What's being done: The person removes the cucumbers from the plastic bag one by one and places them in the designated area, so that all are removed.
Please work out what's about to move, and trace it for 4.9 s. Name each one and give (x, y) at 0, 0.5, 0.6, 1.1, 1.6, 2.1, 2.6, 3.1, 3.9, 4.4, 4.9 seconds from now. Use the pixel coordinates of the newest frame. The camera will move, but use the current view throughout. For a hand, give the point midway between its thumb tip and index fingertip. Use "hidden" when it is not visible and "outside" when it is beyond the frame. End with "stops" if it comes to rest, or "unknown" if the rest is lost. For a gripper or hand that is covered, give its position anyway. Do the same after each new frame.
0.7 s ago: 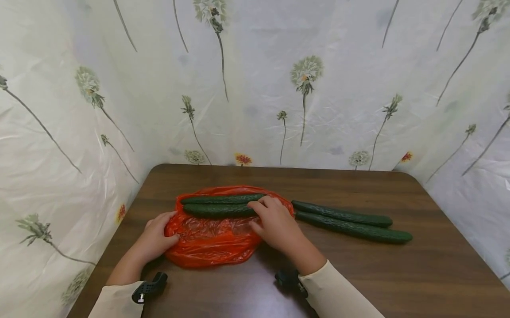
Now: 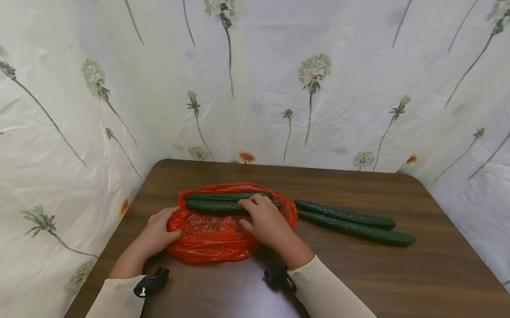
green cucumber with a thin stem end: (233, 208) (233, 208) (233, 208) (233, 208) (232, 208) (233, 208) (233, 210) (233, 211) (236, 210) (238, 209) (246, 208)
right hand: (249, 211) (242, 209) (241, 209) (238, 206) (237, 207) (238, 206) (242, 206) (242, 207) (243, 207) (246, 206) (252, 207)

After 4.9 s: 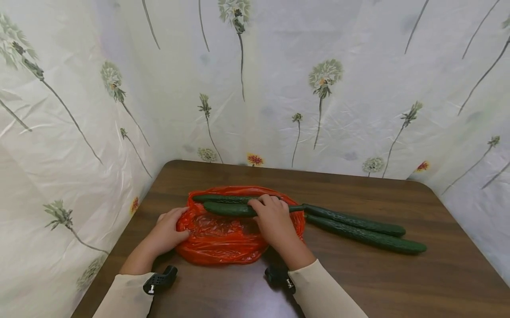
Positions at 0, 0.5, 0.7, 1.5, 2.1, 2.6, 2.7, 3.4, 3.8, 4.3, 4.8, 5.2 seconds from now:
green cucumber with a thin stem end: (253, 210) (260, 211) (263, 211) (276, 215) (288, 220) (297, 222) (302, 223) (322, 228) (329, 231) (339, 235) (350, 239) (356, 241)
right hand: (260, 209) (267, 210) (270, 211) (282, 215) (293, 219) (302, 220) (305, 221) (324, 226) (330, 229) (342, 233) (351, 236) (356, 238)

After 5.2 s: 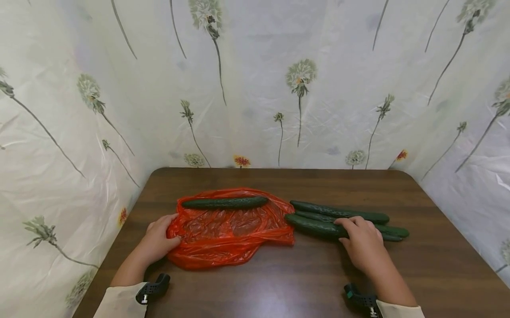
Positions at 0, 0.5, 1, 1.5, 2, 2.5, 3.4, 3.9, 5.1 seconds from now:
right hand: (342, 229) (348, 231) (350, 231) (350, 234) (344, 231) (338, 224) (320, 222) (308, 217) (269, 210)

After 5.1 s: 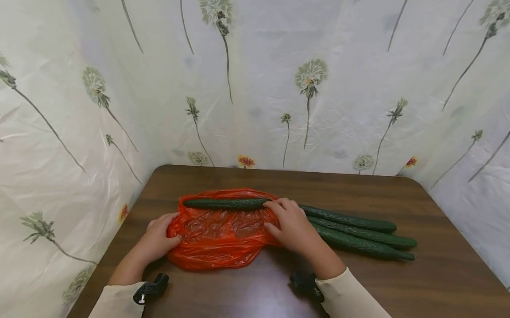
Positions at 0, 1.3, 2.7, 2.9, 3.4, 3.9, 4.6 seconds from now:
right hand: (273, 213) (248, 204) (230, 204) (232, 203) (235, 200) (239, 201) (240, 202)

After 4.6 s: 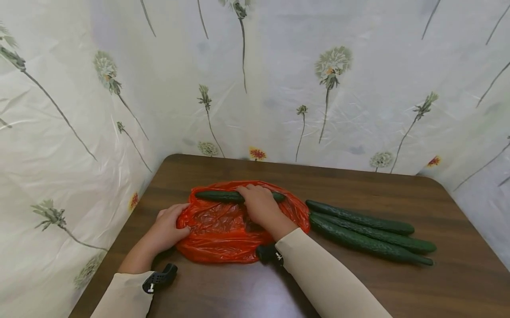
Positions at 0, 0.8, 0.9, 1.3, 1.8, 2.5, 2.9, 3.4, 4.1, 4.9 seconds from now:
dark green cucumber: (240, 197) (240, 198) (240, 198) (241, 200) (245, 204) (268, 214) (280, 218) (303, 225) (334, 243) (371, 259)
right hand: (251, 197) (251, 196) (251, 196) (253, 197) (256, 201) (280, 210) (291, 215) (311, 224) (339, 243) (374, 258)

